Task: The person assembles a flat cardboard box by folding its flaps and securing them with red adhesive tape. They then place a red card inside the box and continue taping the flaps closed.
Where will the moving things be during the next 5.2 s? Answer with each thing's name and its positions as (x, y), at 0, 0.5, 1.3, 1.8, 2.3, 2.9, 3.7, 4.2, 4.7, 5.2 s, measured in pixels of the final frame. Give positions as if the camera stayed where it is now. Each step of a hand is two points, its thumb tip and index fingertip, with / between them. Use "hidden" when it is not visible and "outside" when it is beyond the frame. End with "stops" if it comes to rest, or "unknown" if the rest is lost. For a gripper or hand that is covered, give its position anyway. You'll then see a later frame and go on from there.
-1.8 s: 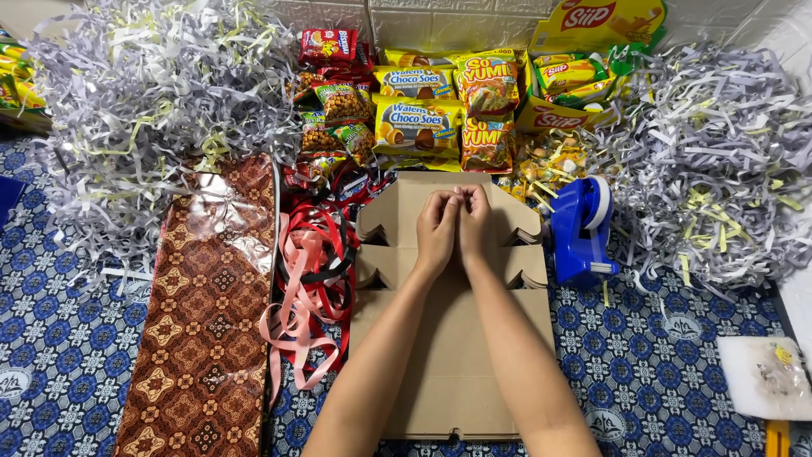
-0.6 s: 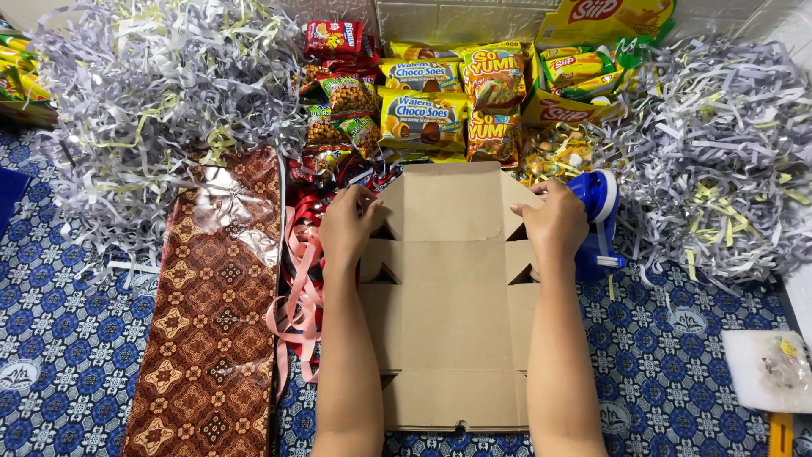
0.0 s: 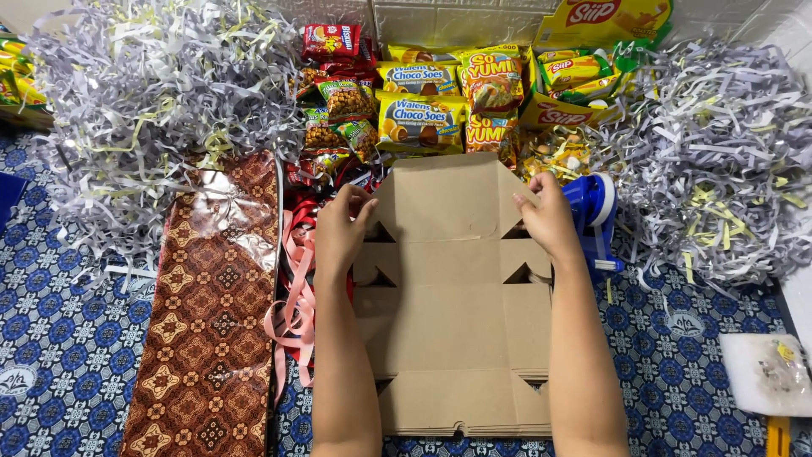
flat cardboard box blank: (453, 294) (464, 266) (465, 265) (462, 264) (467, 260) (482, 225) (494, 212) (490, 187) (458, 195) (447, 198)
left hand: (376, 203)/(370, 200) (385, 189)/(351, 157) (525, 351)/(523, 286) (524, 340)/(521, 282) (525, 312)/(516, 267) (528, 310)/(520, 241) (430, 208)/(393, 189) (381, 193)/(370, 167) (376, 209)/(369, 170) (487, 300)/(488, 259)
right hand: (518, 197)/(530, 190) (552, 157)/(571, 156) (526, 183)/(541, 167) (534, 301)/(562, 276) (551, 293)/(559, 282) (588, 242)/(599, 234) (608, 228)/(629, 223) (607, 226)/(632, 217) (540, 215)/(558, 201) (524, 214)/(543, 199)

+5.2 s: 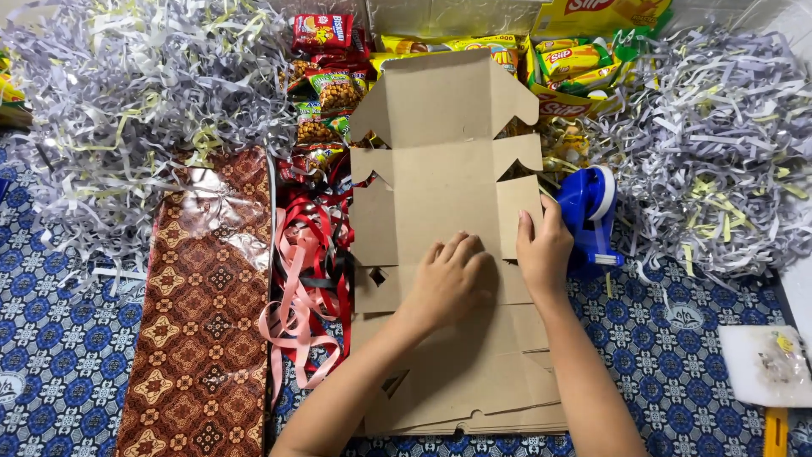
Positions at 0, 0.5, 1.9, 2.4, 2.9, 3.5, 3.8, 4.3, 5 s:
left hand: (486, 298)/(486, 256) (478, 287)/(490, 256) (502, 311)/(489, 263) (500, 310)/(491, 263) (499, 309)/(489, 266) (489, 287)/(484, 263) (492, 293)/(484, 266) (498, 303)/(490, 268) (497, 301)/(489, 273)
right hand: (523, 210)/(542, 195) (525, 259)/(540, 227) (520, 303)/(535, 264) (522, 302)/(534, 266) (528, 305)/(535, 268) (513, 288)/(544, 270) (506, 295)/(539, 268) (521, 303)/(520, 275) (520, 306)/(521, 274)

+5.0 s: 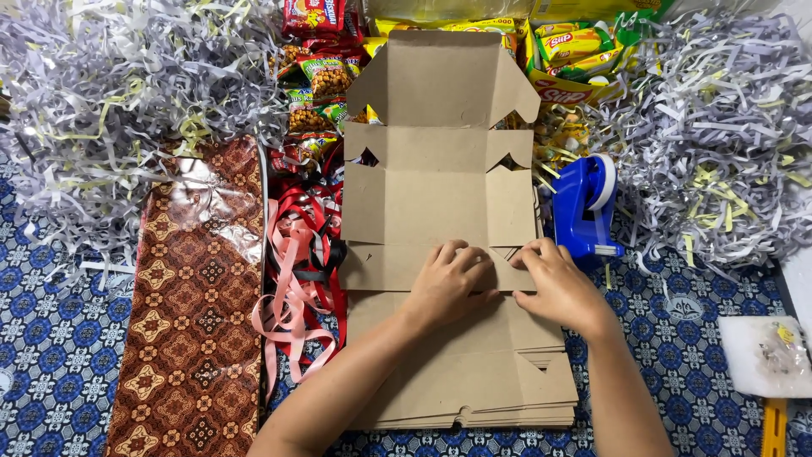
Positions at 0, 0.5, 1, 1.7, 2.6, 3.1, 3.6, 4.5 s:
left hand: (494, 293)/(487, 264) (490, 285)/(488, 267) (479, 275)/(485, 264) (479, 272)/(475, 247) (445, 249)/(464, 239) (445, 244)/(464, 236) (445, 244)/(464, 240) (444, 243)/(461, 242)
right hand: (517, 298)/(519, 265) (530, 281)/(523, 257) (493, 271)/(500, 231) (485, 273)/(491, 241) (476, 270)/(471, 252) (466, 279)/(459, 260) (467, 278)/(458, 265) (466, 283)/(456, 268)

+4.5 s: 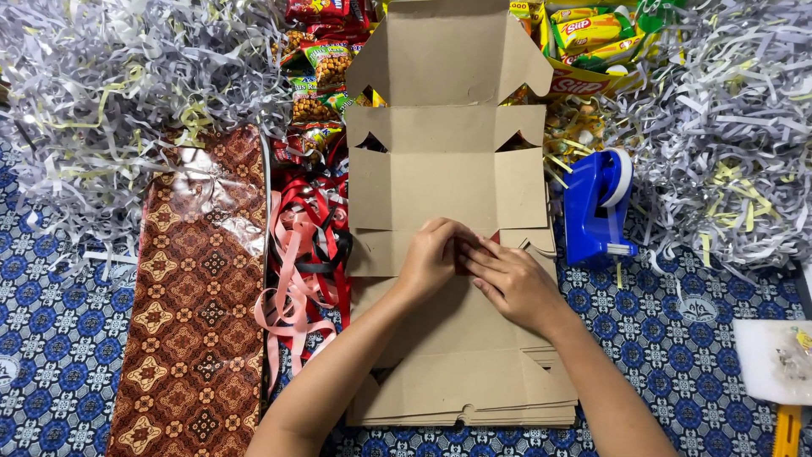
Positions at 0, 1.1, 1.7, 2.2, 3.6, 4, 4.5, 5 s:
left hand: (450, 239)/(468, 238) (468, 260)/(470, 265) (454, 252)/(475, 246) (442, 247)/(468, 237) (466, 270)/(471, 269) (481, 275)/(491, 259) (482, 273)/(486, 264) (476, 270)/(482, 263)
right hand: (472, 281)/(462, 265) (508, 267)/(488, 266) (486, 267)/(478, 259) (475, 285)/(459, 261) (501, 264)/(490, 272) (503, 263)/(499, 276) (498, 256)/(501, 241) (498, 256)/(498, 246)

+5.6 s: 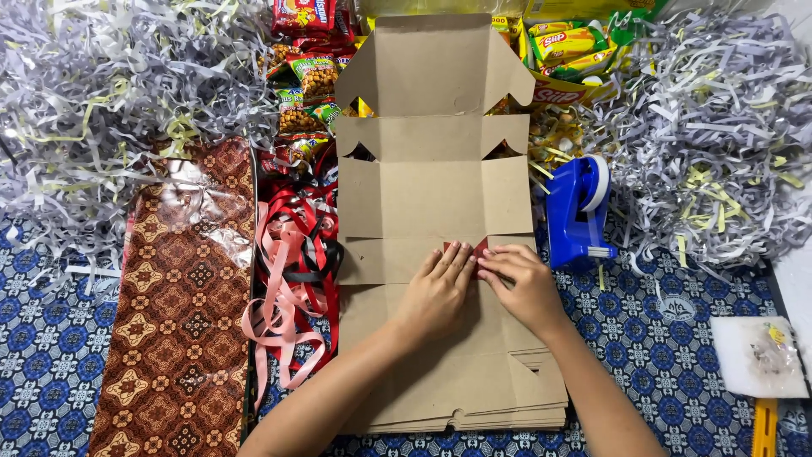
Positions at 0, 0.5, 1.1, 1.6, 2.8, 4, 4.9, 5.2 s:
flat cardboard box blank: (431, 166) (432, 164) (430, 163) (430, 162) (428, 165) (450, 165) stops
left hand: (471, 290)/(474, 260) (458, 285)/(473, 254) (370, 283)/(351, 247) (363, 261)/(361, 243) (404, 274)/(407, 257) (413, 275)/(408, 248) (413, 275)/(410, 247) (410, 270)/(402, 250)
right hand: (480, 271)/(480, 264) (478, 270)/(477, 257) (477, 269)/(475, 262) (479, 268)/(475, 261) (479, 271)/(476, 261) (475, 285)/(445, 278) (447, 291)/(434, 266) (448, 291)/(434, 267)

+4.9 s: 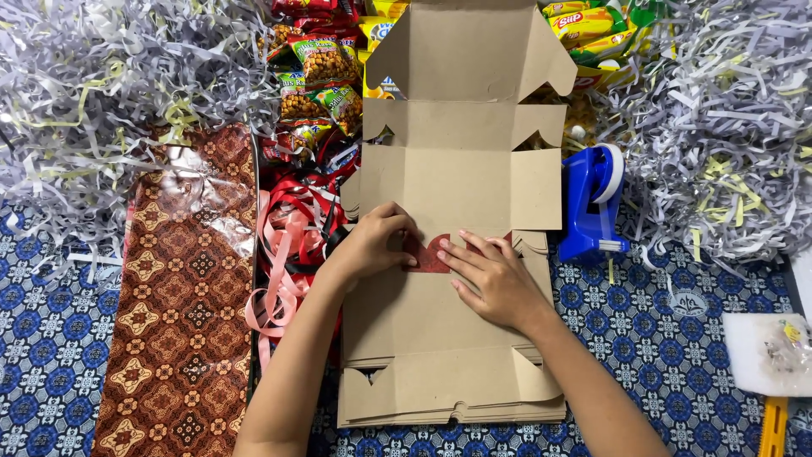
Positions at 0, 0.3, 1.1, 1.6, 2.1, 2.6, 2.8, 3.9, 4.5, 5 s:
left hand: (418, 267)/(415, 238) (415, 261)/(407, 240) (408, 261)/(399, 259) (399, 258)/(397, 257) (402, 263)/(399, 261) (399, 260)/(399, 242) (405, 263)/(405, 258) (404, 248)/(406, 249) (410, 249)/(401, 255) (404, 269)/(402, 264)

